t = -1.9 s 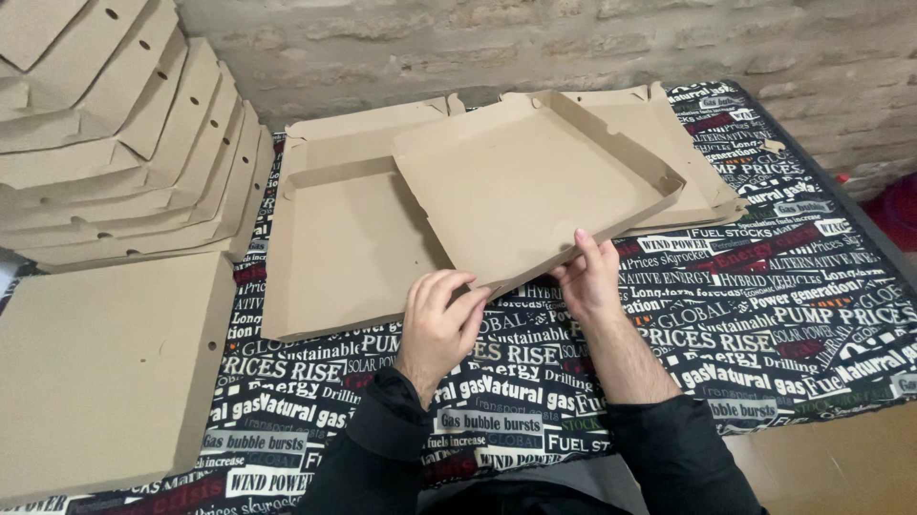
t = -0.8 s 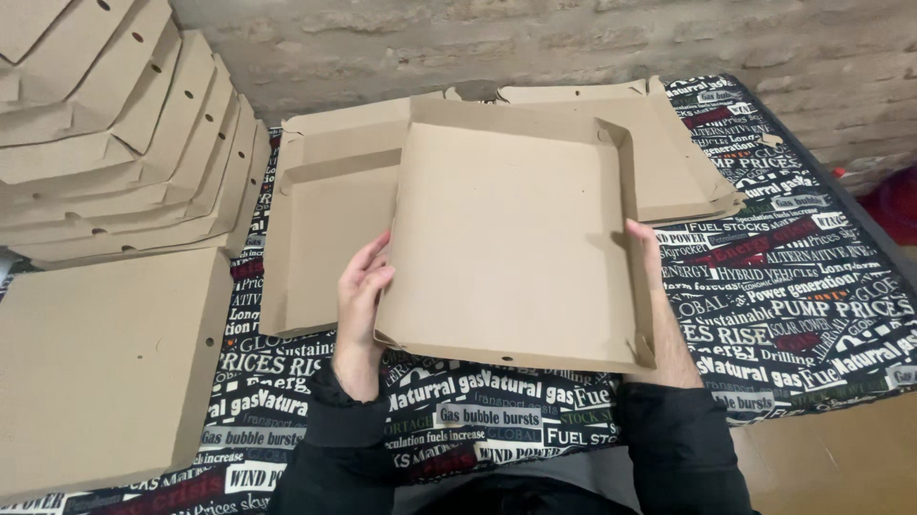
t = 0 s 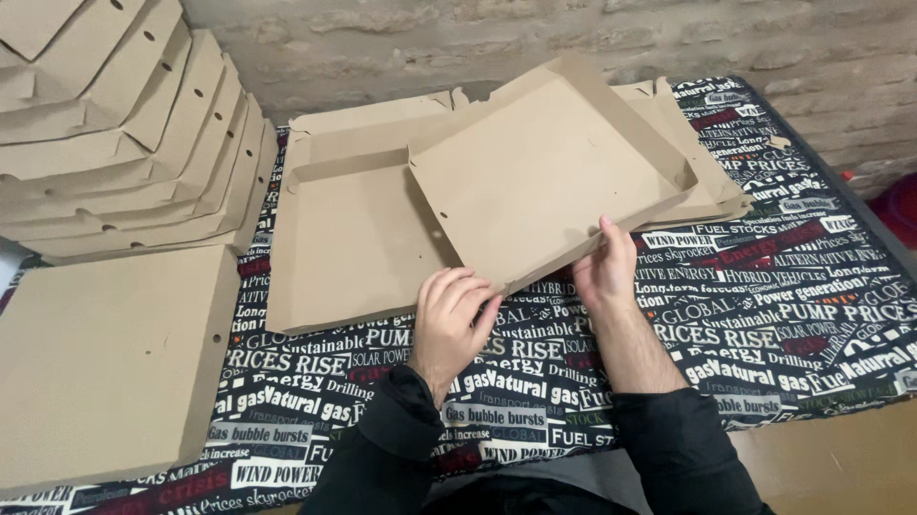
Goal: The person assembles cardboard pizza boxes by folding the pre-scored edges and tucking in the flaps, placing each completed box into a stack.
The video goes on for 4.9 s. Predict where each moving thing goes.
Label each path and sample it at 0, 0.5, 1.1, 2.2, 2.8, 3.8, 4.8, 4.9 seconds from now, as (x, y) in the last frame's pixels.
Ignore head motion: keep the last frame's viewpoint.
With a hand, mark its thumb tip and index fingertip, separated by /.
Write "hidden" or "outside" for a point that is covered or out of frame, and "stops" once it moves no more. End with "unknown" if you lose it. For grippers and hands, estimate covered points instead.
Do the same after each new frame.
cardboard pizza box lid: (547, 175) (546, 175) (606, 154) (445, 58) (351, 168) (394, 227) (391, 216) (388, 216)
cardboard pizza box base: (365, 240) (365, 240) (365, 240) (363, 242) (349, 252) (234, 320) hidden hidden
left hand: (502, 297)/(495, 293) (500, 296)/(500, 289) (348, 305)/(304, 286) (328, 328)/(289, 308) (327, 331)/(289, 309) (316, 332)/(267, 281) (291, 296)/(274, 275) (279, 286)/(257, 282)
right hand: (604, 223)/(605, 225) (599, 228)/(600, 225) (673, 205)/(660, 210) (463, 126)/(473, 81) (360, 184)/(350, 149) (404, 317)/(374, 273) (487, 243)/(489, 238) (488, 246)/(494, 226)

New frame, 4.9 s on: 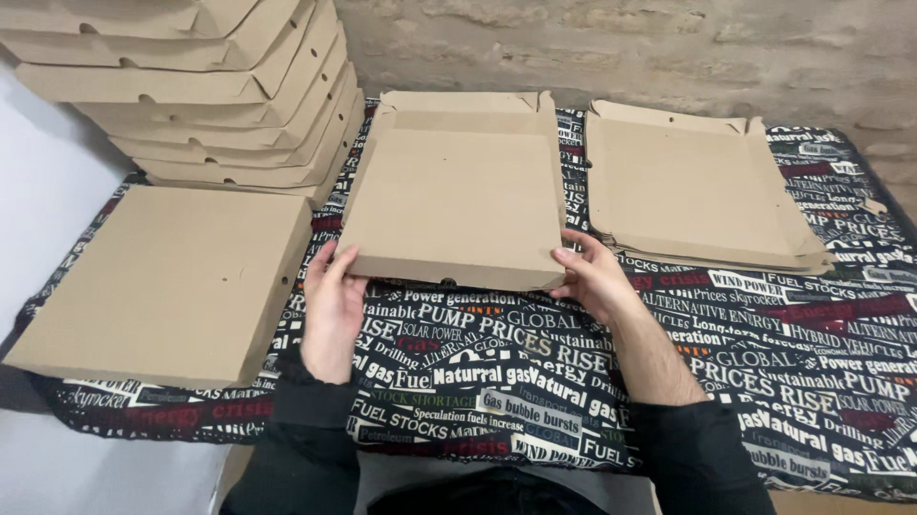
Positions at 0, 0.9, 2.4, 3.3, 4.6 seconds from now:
cardboard pizza box lid: (456, 203) (381, 285) (180, 268) stops
cardboard pizza box base: (461, 117) (461, 117) (461, 117) (470, 162) (584, 200)
left hand: (356, 246)/(332, 239) (283, 334)/(271, 335) (131, 339)/(95, 362) (492, 240)/(487, 228) (557, 302)/(539, 277)
right hand: (555, 249)/(560, 232) (565, 240)/(555, 241) (543, 273)/(541, 274) (537, 283)/(535, 278) (643, 233)/(621, 228)

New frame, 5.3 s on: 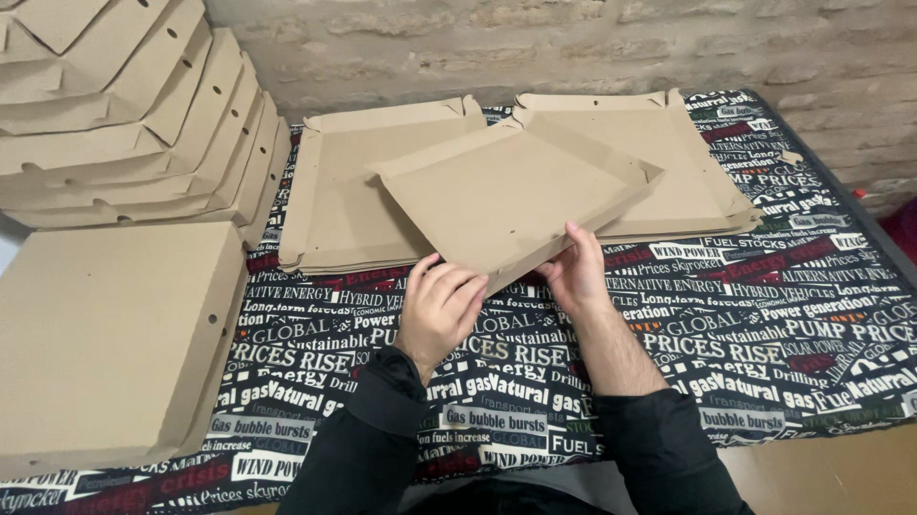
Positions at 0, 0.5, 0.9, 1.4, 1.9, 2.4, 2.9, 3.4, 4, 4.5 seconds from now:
cardboard pizza box base: (516, 200) (520, 197) (500, 204) (508, 202) (531, 185) (523, 175) (494, 196) (498, 225) (535, 180) (521, 193)
left hand: (486, 291)/(487, 277) (484, 285)/(477, 267) (389, 271)/(386, 266) (449, 273)/(422, 239) (491, 294)/(484, 287) (438, 263)/(411, 240) (382, 250)/(377, 237) (343, 238)/(389, 231) (515, 308)/(509, 294) (512, 315)/(512, 311)
right hand: (571, 224)/(566, 219) (558, 228)/(560, 218) (661, 215)/(589, 204) (594, 219)/(571, 214) (575, 227)/(580, 221) (581, 230)/(584, 222) (674, 226)/(595, 189) (601, 212)/(587, 221) (570, 231)/(578, 221) (572, 219)/(574, 226)

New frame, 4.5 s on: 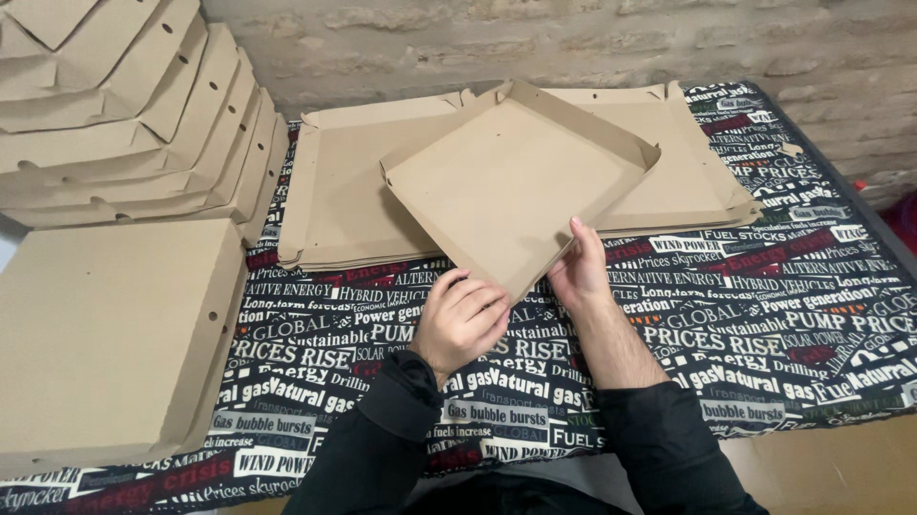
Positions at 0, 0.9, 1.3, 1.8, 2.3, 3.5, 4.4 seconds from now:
cardboard pizza box base: (519, 186) (512, 189) (517, 173) (508, 173) (486, 200) (534, 169) (492, 168)
left hand: (511, 309)/(510, 305) (509, 305)/(507, 303) (504, 294)/(500, 295) (440, 257)/(395, 234) (369, 234)/(371, 219) (494, 287)/(485, 279) (419, 252)/(399, 237)
right hand: (570, 212)/(572, 219) (567, 216)/(569, 221) (552, 230)/(559, 223) (572, 230)/(569, 212) (677, 207)/(610, 185) (564, 221)/(569, 215) (546, 239)/(545, 216)

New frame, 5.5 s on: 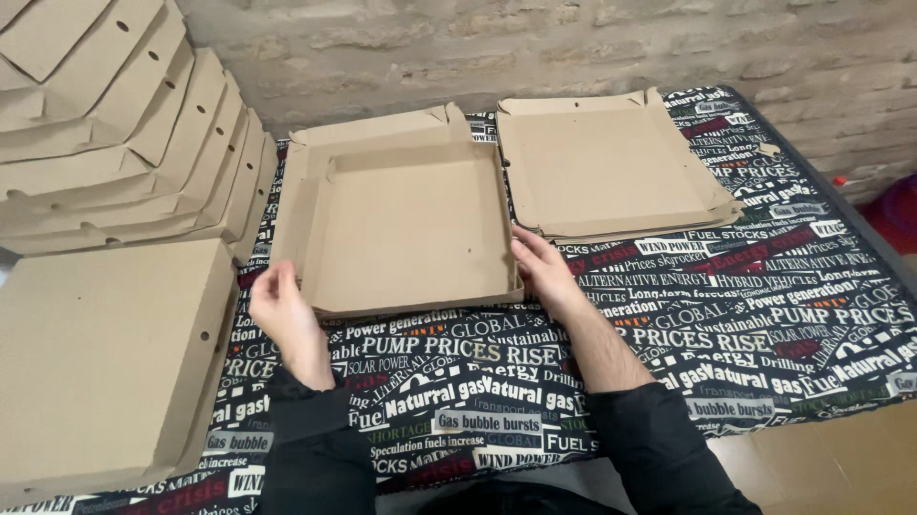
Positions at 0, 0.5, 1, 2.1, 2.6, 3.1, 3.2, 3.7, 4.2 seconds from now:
cardboard pizza box lid: (609, 164) (609, 164) (602, 150) (603, 151) (619, 145) (648, 128) (641, 129) (638, 114) (659, 95)
left hand: (288, 260)/(286, 264) (471, 315)/(460, 306) (463, 315)/(450, 309) (460, 313)/(449, 304) (510, 294)/(503, 288) (537, 235)/(537, 239) (538, 232)/(539, 239) (540, 240)/(539, 243) (532, 174)/(527, 163)
right hand: (511, 241)/(509, 228) (515, 247)/(519, 235) (559, 237)/(568, 217) (583, 230)/(581, 231) (577, 219)/(578, 221) (575, 231)/(582, 231) (574, 234)/(581, 235) (580, 214)/(584, 209) (603, 164)/(603, 155)

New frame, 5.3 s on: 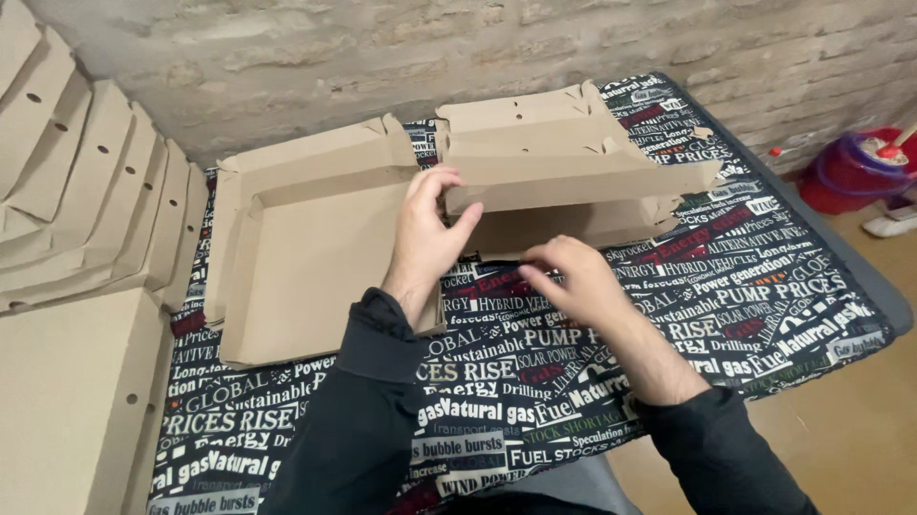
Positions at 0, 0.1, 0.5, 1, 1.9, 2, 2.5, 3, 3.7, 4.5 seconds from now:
cardboard pizza box lid: (566, 172) (557, 175) (491, 226) (510, 168) (515, 185) (514, 180) (519, 174) (467, 177) (429, 262) (503, 197)
left hand: (478, 207)/(461, 186) (452, 217)/(432, 196) (345, 270)/(330, 257) (467, 306)/(448, 262) (470, 288)/(467, 281) (474, 289)/(473, 283) (464, 289)/(456, 271) (398, 268)/(376, 260) (290, 289)/(292, 264) (495, 322)/(491, 311)
right hand: (522, 269)/(523, 259) (572, 241)/(565, 230) (614, 195)/(587, 203) (569, 223)/(571, 210) (578, 220)/(581, 216) (577, 219)/(581, 216) (573, 219)/(580, 212) (556, 229)/(556, 203) (557, 238)/(541, 243) (572, 217)/(568, 216)

